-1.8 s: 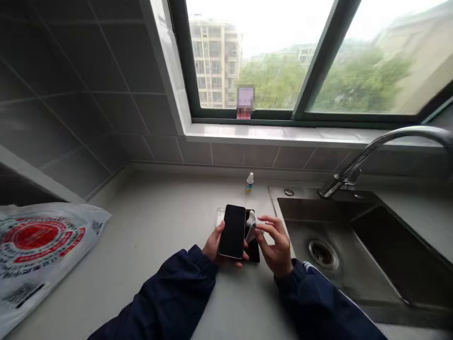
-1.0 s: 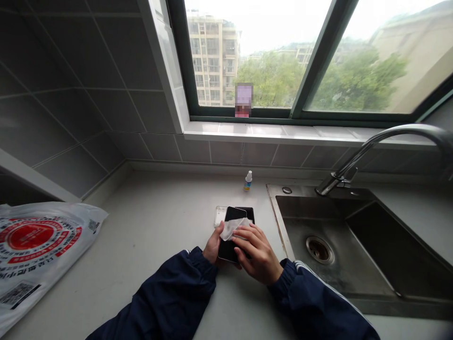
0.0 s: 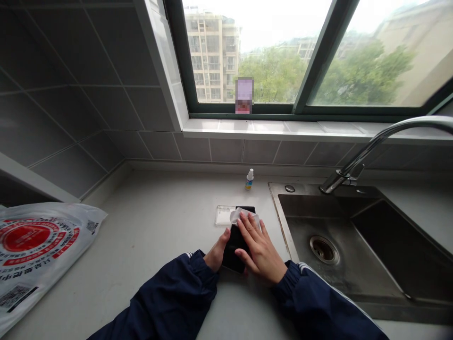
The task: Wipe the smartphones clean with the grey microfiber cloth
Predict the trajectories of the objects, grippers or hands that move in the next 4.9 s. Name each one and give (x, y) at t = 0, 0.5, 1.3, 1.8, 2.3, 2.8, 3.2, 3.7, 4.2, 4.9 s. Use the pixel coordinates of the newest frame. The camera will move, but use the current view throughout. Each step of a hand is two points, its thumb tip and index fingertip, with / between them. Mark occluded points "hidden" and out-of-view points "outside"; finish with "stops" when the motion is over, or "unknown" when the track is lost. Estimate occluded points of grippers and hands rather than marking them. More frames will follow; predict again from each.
lilac smartphone: (239, 245) (238, 245) (226, 227) (235, 241) (233, 235) (232, 234) (237, 243) (228, 230) (225, 226) (233, 239)
grey microfiber cloth: (244, 219) (245, 215) (226, 237) (245, 210) (235, 221) (234, 230) (249, 215) (228, 228) (227, 231) (239, 215)
left hand: (231, 228)/(247, 228) (230, 228)/(253, 237) (204, 215)/(230, 213) (224, 224)/(247, 223) (218, 219)/(240, 216) (217, 218)/(240, 218) (225, 226)/(244, 222) (210, 217)/(233, 213) (207, 215)/(230, 213) (219, 221)/(241, 217)
right hand: (237, 249)/(238, 220) (243, 242)/(242, 218) (228, 275)/(220, 245) (243, 242)/(247, 215) (233, 256)/(235, 226) (229, 270)/(223, 240) (241, 246)/(243, 219) (233, 265)/(226, 238) (233, 262)/(226, 237) (239, 246)/(242, 220)

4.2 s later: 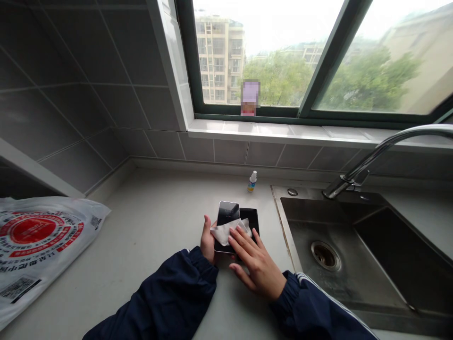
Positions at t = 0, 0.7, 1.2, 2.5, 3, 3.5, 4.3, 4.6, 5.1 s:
lilac smartphone: (226, 227) (235, 241) (232, 235) (243, 253) (238, 251) (234, 235) (232, 226) (237, 226) (230, 230)
grey microfiber cloth: (229, 232) (241, 216) (234, 229) (244, 225) (247, 225) (230, 233) (234, 227) (240, 229) (244, 256)
left hand: (209, 215)/(233, 214) (222, 222)/(243, 218) (218, 218)/(239, 215) (238, 241)/(255, 233) (232, 235)/(246, 226) (216, 221)/(243, 228) (210, 216)/(242, 219) (230, 225)/(240, 220) (234, 231)/(229, 210)
right hand: (234, 264)/(228, 238) (241, 248)/(244, 222) (235, 260)/(231, 234) (254, 241)/(255, 217) (232, 267)/(229, 236) (228, 277)/(221, 246) (249, 250)/(240, 233) (253, 246)/(250, 231) (252, 234)/(246, 230)

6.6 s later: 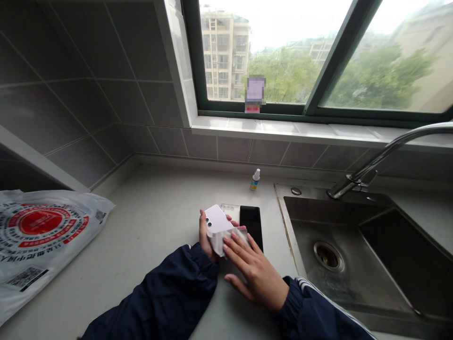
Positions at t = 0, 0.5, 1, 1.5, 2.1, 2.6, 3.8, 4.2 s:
lilac smartphone: (222, 232) (228, 238) (233, 252) (232, 247) (233, 249) (233, 252) (223, 232) (228, 237)
grey microfiber cloth: (227, 242) (229, 236) (231, 223) (233, 234) (233, 232) (233, 231) (227, 247) (228, 243)
left hand: (204, 211)/(228, 220) (210, 214)/(236, 224) (227, 226)/(246, 224) (219, 217)/(240, 230) (225, 220)/(244, 230) (231, 225)/(246, 230) (203, 209)/(231, 219) (209, 212)/(238, 220)
right hand: (230, 275)/(223, 246) (227, 277)/(224, 242) (227, 265)/(231, 230) (227, 271)/(224, 240) (225, 273)/(224, 240) (227, 268)/(227, 235) (230, 271)/(216, 257) (225, 279)/(217, 248)

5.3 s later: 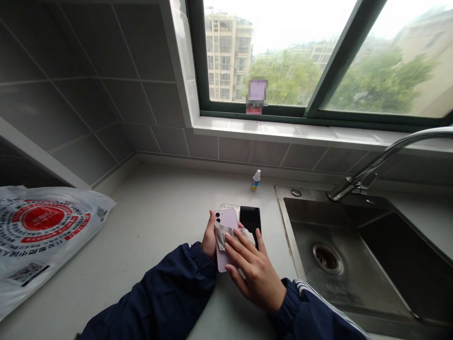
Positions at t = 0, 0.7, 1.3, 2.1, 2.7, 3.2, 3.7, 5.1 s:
lilac smartphone: (228, 240) (225, 234) (227, 236) (230, 240) (231, 245) (228, 238) (224, 235) (222, 231)
left hand: (212, 211)/(238, 223) (207, 208)/(235, 219) (209, 209)/(238, 219) (214, 212)/(240, 220) (218, 214)/(242, 225) (209, 209)/(238, 218) (205, 209)/(234, 218) (213, 211)/(231, 217)
right hand: (232, 264)/(222, 244) (230, 272)/(219, 249) (228, 271)/(219, 246) (227, 271)/(221, 242) (226, 273)/(222, 242) (228, 272)/(220, 250) (237, 254)/(229, 243) (245, 252)/(233, 240)

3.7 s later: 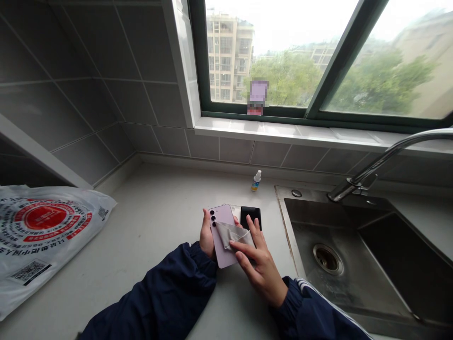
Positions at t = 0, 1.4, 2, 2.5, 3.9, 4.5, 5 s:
lilac smartphone: (225, 235) (223, 231) (239, 221) (233, 225) (233, 226) (238, 236) (238, 248)
grey microfiber cloth: (231, 234) (236, 232) (250, 254) (239, 263) (230, 238) (238, 222) (245, 216)
left hand: (206, 209)/(235, 218) (214, 211)/(232, 217) (215, 211)/(233, 210) (211, 210)/(238, 210) (212, 211)/(243, 215) (216, 215)/(245, 215) (227, 220)/(251, 219)
right hand: (238, 254)/(230, 243) (246, 252)/(234, 240) (253, 236)/(248, 237) (243, 241)/(236, 244) (229, 274)/(224, 242) (235, 258)/(235, 229) (238, 252)/(242, 224)

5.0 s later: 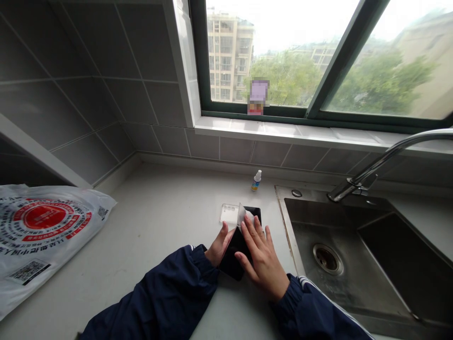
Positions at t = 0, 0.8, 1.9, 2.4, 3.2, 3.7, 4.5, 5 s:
lilac smartphone: (239, 247) (230, 232) (234, 244) (223, 221) (225, 217) (226, 219) (229, 220) (230, 218)
grey microfiber cloth: (246, 216) (228, 247) (246, 219) (254, 229) (253, 233) (260, 245) stops
left hand: (227, 220)/(251, 219) (213, 211)/(242, 218) (224, 215)/(250, 223) (213, 204)/(230, 206) (227, 213)/(220, 201) (226, 216)/(218, 202) (228, 220)/(219, 202) (233, 233)/(228, 205)
right hand: (238, 252)/(242, 224) (232, 277)/(220, 254) (254, 240)/(244, 227) (261, 231)/(256, 223) (264, 233)/(256, 231) (254, 235)/(258, 221) (252, 234)/(261, 214) (257, 230)/(257, 218)

